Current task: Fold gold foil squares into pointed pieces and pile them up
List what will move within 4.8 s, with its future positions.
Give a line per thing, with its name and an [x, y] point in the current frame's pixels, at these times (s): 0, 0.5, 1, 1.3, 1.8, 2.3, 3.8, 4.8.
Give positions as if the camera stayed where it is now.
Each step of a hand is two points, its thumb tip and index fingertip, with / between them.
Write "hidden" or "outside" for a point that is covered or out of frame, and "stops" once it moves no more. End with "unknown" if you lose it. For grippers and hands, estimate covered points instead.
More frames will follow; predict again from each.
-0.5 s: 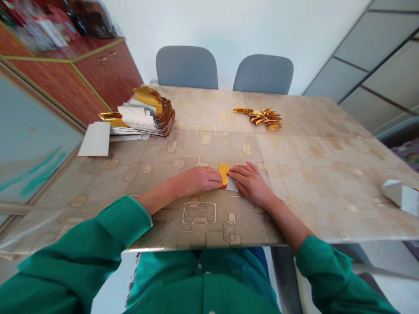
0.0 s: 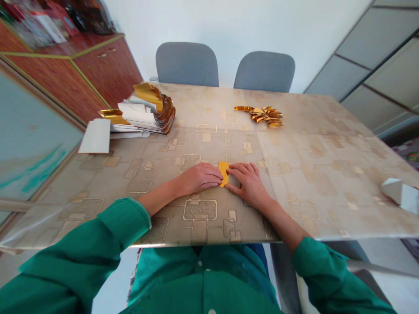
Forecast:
left hand: [219, 184]/[224, 185] [215, 170]/[221, 168] [221, 183]/[223, 187] [220, 185]/[224, 189] [224, 184]/[224, 186] [228, 179]/[222, 179] [222, 178]/[219, 177] [221, 188]/[228, 185]
right hand: [226, 183]/[226, 173] [226, 184]/[226, 173] [228, 185]/[226, 172] [230, 183]/[226, 173] [233, 190]/[227, 186] [230, 186]/[232, 189] [229, 186]/[231, 186] [232, 183]/[232, 183]

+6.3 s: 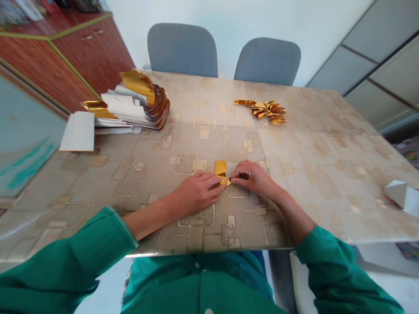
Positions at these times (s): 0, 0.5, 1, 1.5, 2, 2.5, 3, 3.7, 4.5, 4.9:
left hand: [218, 197]/[224, 187] [221, 200]/[229, 185] [221, 198]/[228, 188] [220, 198]/[228, 188] [220, 198]/[228, 187] [219, 199]/[228, 187] [216, 202]/[225, 189] [217, 200]/[226, 189] [209, 174]/[213, 173] [208, 176]/[214, 173]
right hand: [230, 179]/[234, 182] [228, 180]/[233, 181] [228, 181]/[232, 177] [233, 175]/[238, 169] [239, 189]/[227, 186] [232, 187]/[220, 183] [229, 187]/[222, 183] [233, 176]/[230, 169] [231, 184]/[224, 175] [229, 177]/[228, 170]

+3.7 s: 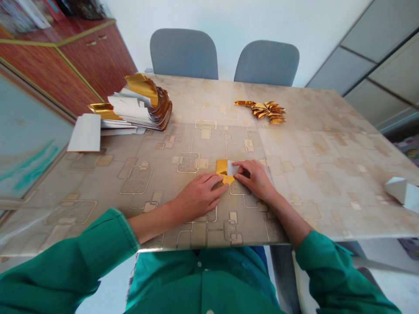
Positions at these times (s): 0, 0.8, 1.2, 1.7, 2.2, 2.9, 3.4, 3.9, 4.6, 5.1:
left hand: [219, 198]/[228, 187] [211, 173]/[214, 172] [210, 175]/[216, 171] [212, 171]/[216, 168] [219, 182]/[222, 177] [223, 180]/[221, 178] [227, 188]/[221, 180] [225, 177]/[220, 176] [226, 176]/[222, 176] [220, 186]/[224, 181]
right hand: [234, 175]/[231, 168] [232, 182]/[225, 174] [231, 176]/[229, 169] [234, 181]/[234, 174] [228, 179]/[223, 176] [229, 184]/[224, 178] [232, 180]/[232, 183] stops

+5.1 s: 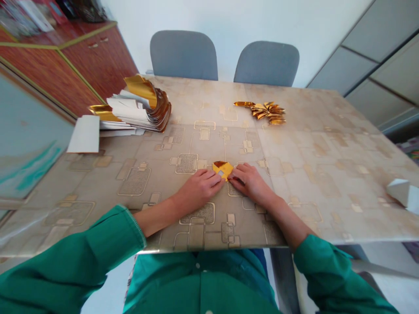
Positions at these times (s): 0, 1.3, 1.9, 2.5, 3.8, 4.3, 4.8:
left hand: [219, 187]/[222, 182] [220, 184]/[218, 180] [217, 177]/[214, 180] [217, 178]/[215, 180] [211, 182]/[218, 180] [214, 183]/[220, 178] [215, 183]/[218, 178]
right hand: [229, 179]/[231, 182] [231, 181]/[226, 179] [229, 181]/[224, 177] [229, 178]/[224, 179] [226, 174]/[227, 177] stops

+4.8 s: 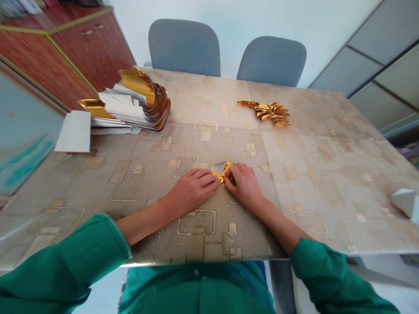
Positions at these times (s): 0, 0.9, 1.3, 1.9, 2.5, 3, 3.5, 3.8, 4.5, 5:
left hand: [216, 189]/[220, 183] [216, 198]/[221, 183] [216, 199]/[221, 183] [212, 191]/[220, 184] [213, 185]/[217, 181] [213, 184]/[216, 181] [215, 185]/[219, 180] [216, 185]/[220, 179] [213, 191]/[221, 188] [214, 190]/[221, 187]
right hand: [227, 177]/[229, 179] [229, 180]/[224, 179] [237, 183]/[228, 181] [232, 175]/[229, 171] [224, 179]/[225, 181] [227, 177]/[225, 178] [225, 172]/[227, 174] [225, 173]/[226, 172] [225, 177]/[226, 178] [223, 177]/[224, 180]

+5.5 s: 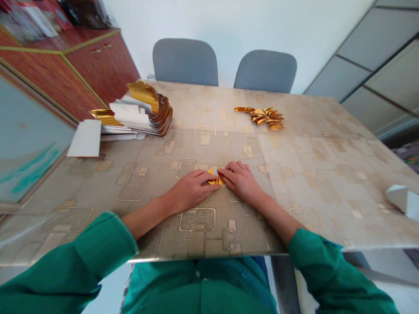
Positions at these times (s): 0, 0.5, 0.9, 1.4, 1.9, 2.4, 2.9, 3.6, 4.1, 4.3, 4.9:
left hand: [212, 189]/[221, 187] [211, 179]/[213, 176] [212, 179]/[211, 176] [211, 177]/[210, 175] [211, 183]/[212, 180] [209, 179]/[210, 179] [211, 180]/[211, 179] [210, 170]/[206, 174] [208, 171]/[202, 174] [209, 171]/[203, 172] [210, 174]/[215, 174]
right hand: [221, 178]/[217, 173] [223, 177]/[220, 175] [223, 177]/[220, 175] [223, 178]/[220, 174] [222, 179]/[220, 177] [223, 182]/[223, 181] [222, 179]/[222, 180] [223, 170]/[221, 169] [222, 171]/[222, 170] [222, 170]/[223, 171] [219, 173]/[216, 171]

